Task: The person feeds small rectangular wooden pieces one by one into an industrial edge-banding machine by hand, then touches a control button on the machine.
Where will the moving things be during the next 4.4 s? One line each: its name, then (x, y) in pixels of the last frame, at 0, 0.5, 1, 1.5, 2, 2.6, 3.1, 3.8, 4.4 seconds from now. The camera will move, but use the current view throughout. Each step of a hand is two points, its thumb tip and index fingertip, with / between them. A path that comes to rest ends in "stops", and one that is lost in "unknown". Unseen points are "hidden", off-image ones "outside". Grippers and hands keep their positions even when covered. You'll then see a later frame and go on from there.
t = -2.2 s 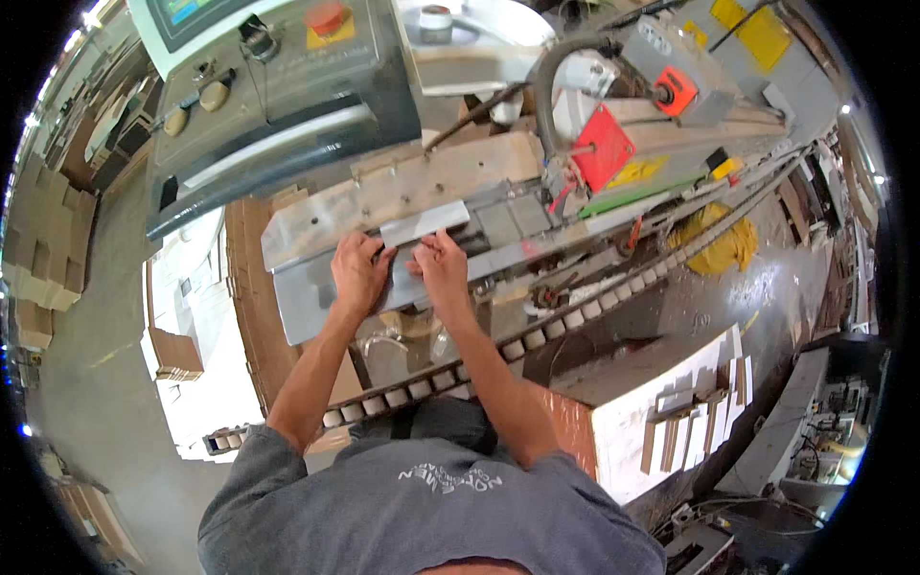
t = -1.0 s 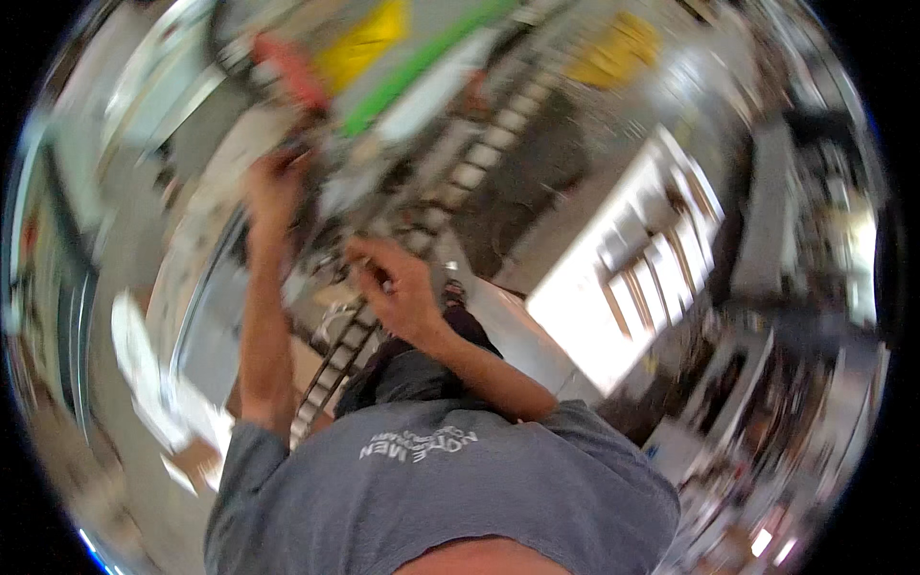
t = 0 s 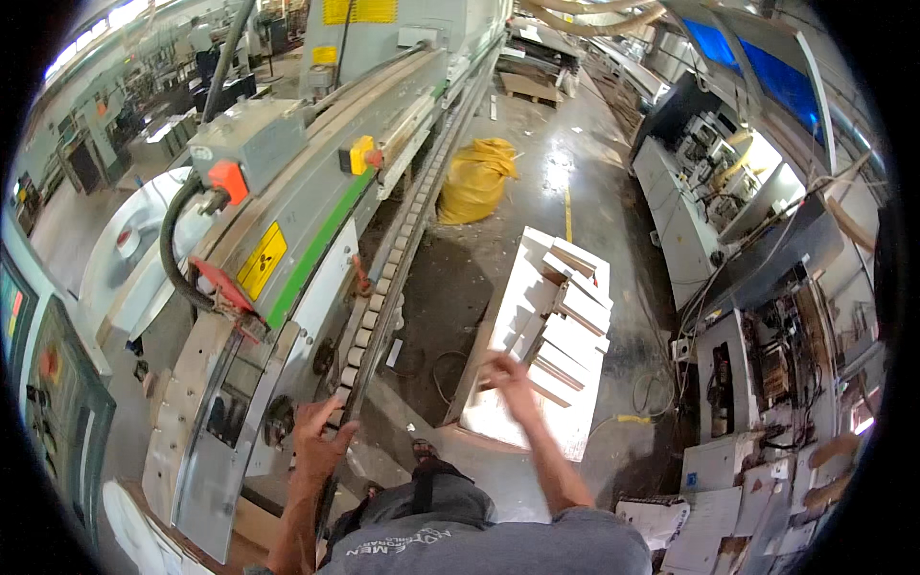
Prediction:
small white wooden strip: (486, 377) (228, 423) (210, 419) (211, 420) (220, 387) (241, 346) hidden hidden hidden
small white wooden strip: hidden hidden hidden hidden hidden hidden (540, 362) (501, 366) (209, 438)
left hand: (347, 423)/(336, 400) (238, 458)/(221, 443) (212, 461)/(197, 455) (211, 454)/(207, 457) (218, 423)/(216, 428) (249, 352)/(243, 362) (223, 416)/(220, 419) (336, 443)/(320, 416) (226, 463)/(208, 451)
right hand: (484, 373)/(483, 358) (260, 448)/(254, 427) (221, 441)/(222, 429) (219, 437)/(222, 437) (225, 402)/(236, 408) (260, 406)/(252, 383) (445, 396)/(447, 376) (502, 377)/(506, 360) (231, 458)/(230, 444)

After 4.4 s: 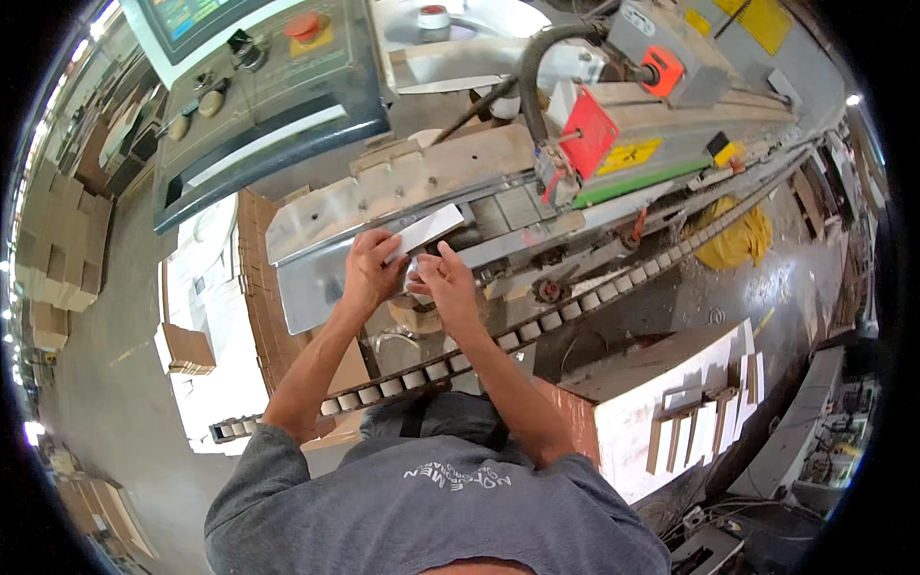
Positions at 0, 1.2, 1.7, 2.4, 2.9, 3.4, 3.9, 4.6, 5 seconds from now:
small white wooden strip: (423, 231) (421, 213) (484, 191) hidden hidden hidden hidden hidden hidden
small white wooden strip: hidden hidden hidden hidden (673, 444) (690, 425) (693, 340) (431, 179) (431, 182)
left hand: (403, 260)/(399, 237) (391, 239)/(382, 241) (453, 216)/(441, 216) (518, 196)/(504, 192) (495, 272)/(496, 267) (776, 299)/(842, 218) (552, 269)/(558, 219) (403, 208)/(396, 189) (397, 214)/(388, 204)
right hand: (420, 263)/(424, 249) (417, 233)/(423, 241) (479, 206)/(484, 216) (514, 330)/(518, 304) (651, 437)/(679, 430) (672, 432)/(687, 423) (684, 337)/(682, 335) (428, 205)/(442, 193) (427, 204)/(429, 198)

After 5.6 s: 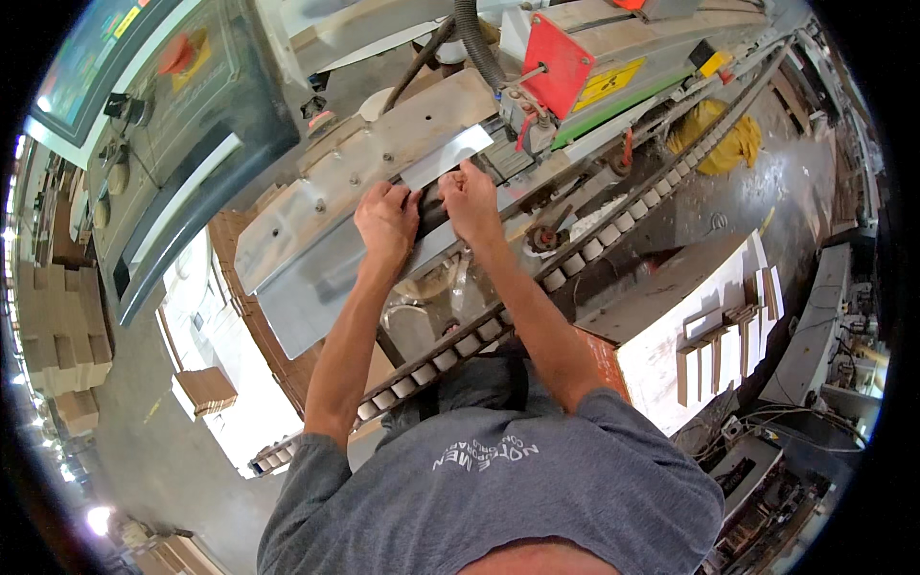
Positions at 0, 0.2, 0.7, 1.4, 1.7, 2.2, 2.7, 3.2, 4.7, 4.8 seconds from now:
small white wooden strip: (446, 157) (469, 144) (486, 136) hidden hidden hidden hidden hidden hidden hidden
small white wooden strip: hidden hidden hidden (693, 375) (676, 372) (547, 319) (390, 232) (355, 222) (432, 173) (439, 167)
left hand: (415, 194)/(408, 194) (441, 179)/(432, 179) (489, 150)/(474, 153) (388, 269)/(388, 265) (463, 290)/(462, 287) (502, 340)/(514, 319) (365, 255)/(356, 246) (328, 258)/(320, 253) (412, 201)/(402, 206) (431, 189)/(420, 196)
right hand: (444, 176)/(452, 186) (467, 163)/(472, 162) (496, 283)/(493, 254) (661, 383)/(686, 370) (660, 383)/(673, 372) (541, 321)/(532, 312) (383, 291)/(380, 280) (353, 245)/(357, 236) (425, 193)/(436, 185) (432, 215)/(445, 192)

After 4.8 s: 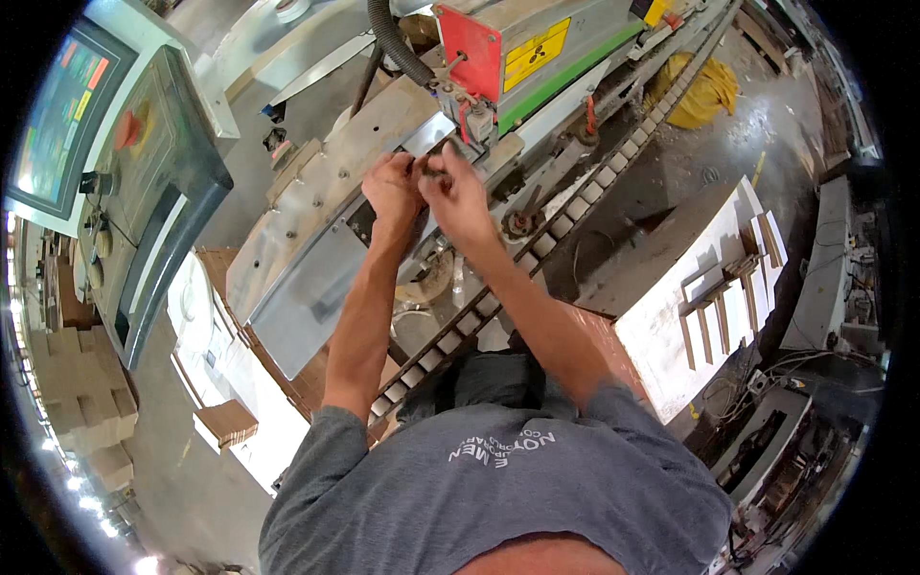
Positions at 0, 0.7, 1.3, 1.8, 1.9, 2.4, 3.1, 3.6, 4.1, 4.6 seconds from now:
small white wooden strip: hidden (723, 334) (737, 305) (468, 230) (422, 221) (344, 214) (355, 204) (401, 154) (443, 121) hidden
left hand: (422, 160)/(412, 168) (370, 192)/(369, 190) (479, 238)/(477, 222) (439, 265)/(434, 241) (400, 257)/(391, 235) (332, 253)/(317, 243) (338, 241)/(332, 243) (381, 192)/(373, 197) (440, 141)/(428, 145) (357, 213)/(351, 211)
right hand: (425, 181)/(434, 158) (647, 309)/(673, 292) (711, 310)/(721, 303) (461, 244)/(454, 229) (431, 246)/(427, 225) (357, 236)/(365, 213) (363, 222)/(373, 221) (409, 172)/(417, 176) (439, 298)/(428, 269) (691, 288)/(705, 272)

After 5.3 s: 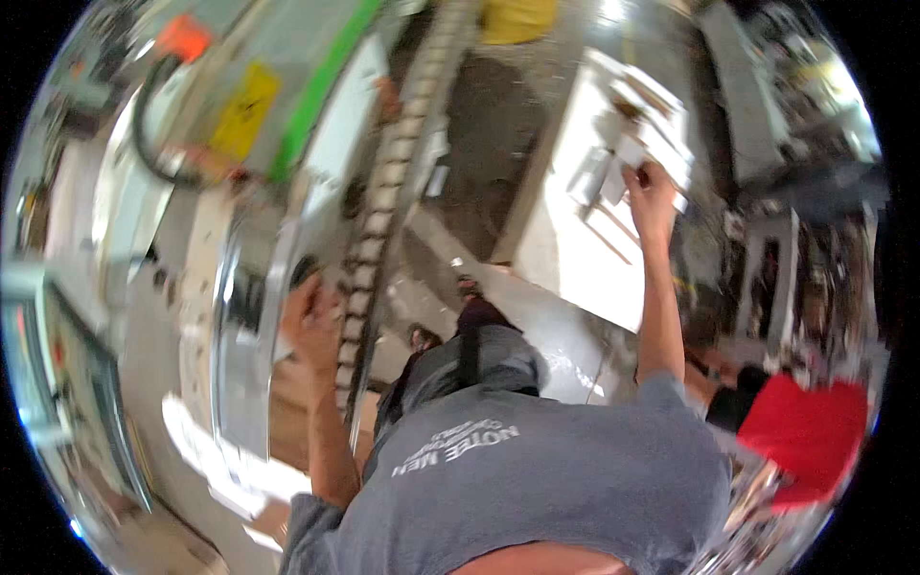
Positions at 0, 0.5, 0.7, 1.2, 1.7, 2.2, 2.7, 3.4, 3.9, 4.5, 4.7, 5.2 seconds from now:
small white wooden strip: (621, 170) (272, 291) (243, 303) (233, 297) (235, 285) (251, 220) (255, 191) hidden hidden hidden hidden hidden
small white wooden strip: hidden hidden hidden hidden hidden hidden hidden (614, 233) (610, 233) (467, 238) (307, 284) (234, 308)
left hand: (329, 293)/(320, 279) (285, 332)/(260, 320) (255, 336)/(234, 328) (240, 338)/(228, 339) (240, 325)/(235, 329) (253, 257)/(250, 263) (261, 197)/(256, 205) (323, 303)/(321, 302) (346, 301)/(345, 298) (372, 313)/(352, 290) (317, 337)/(289, 317) (246, 341)/(229, 337)
right hand: (620, 168)/(624, 172) (287, 284)/(286, 283) (255, 322)/(258, 298) (246, 316)/(249, 315) (244, 301)/(255, 303) (263, 232)/(269, 225) (303, 287)/(287, 270) (592, 252)/(596, 226) (591, 250)/(608, 221) (470, 253)/(470, 242) (315, 293)/(317, 287) (248, 320)/(250, 302)

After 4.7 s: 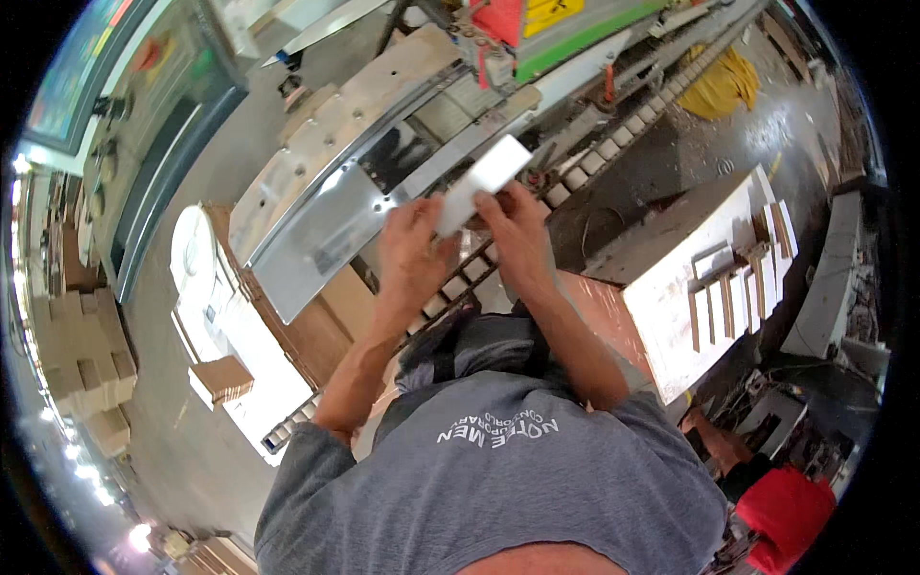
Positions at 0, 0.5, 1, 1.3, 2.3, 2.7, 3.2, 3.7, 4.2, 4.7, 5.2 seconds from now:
small white wooden strip: (480, 184) (365, 158) (363, 153) (395, 121) hidden hidden hidden hidden hidden hidden hidden
small white wooden strip: hidden hidden hidden hidden hidden (737, 295) (648, 251) (397, 176) (358, 169) (355, 158) (404, 114)
left hand: (449, 239)/(441, 202) (350, 198)/(337, 182) (341, 193)/(332, 194) (373, 158)/(365, 164) (376, 156)/(374, 155) (469, 217)/(464, 217) (525, 254)/(528, 222) (386, 211)/(374, 196) (346, 207)/(328, 196) (337, 193)/(322, 191) (382, 147)/(373, 158)
right hand: (481, 196)/(479, 193) (374, 179)/(379, 165) (371, 170)/(376, 177) (402, 137)/(408, 145) (590, 252)/(597, 230) (723, 300)/(738, 288) (645, 259)/(647, 246) (413, 214)/(411, 191) (367, 187)/(373, 168) (363, 177)/(367, 185) (409, 130)/(410, 136)

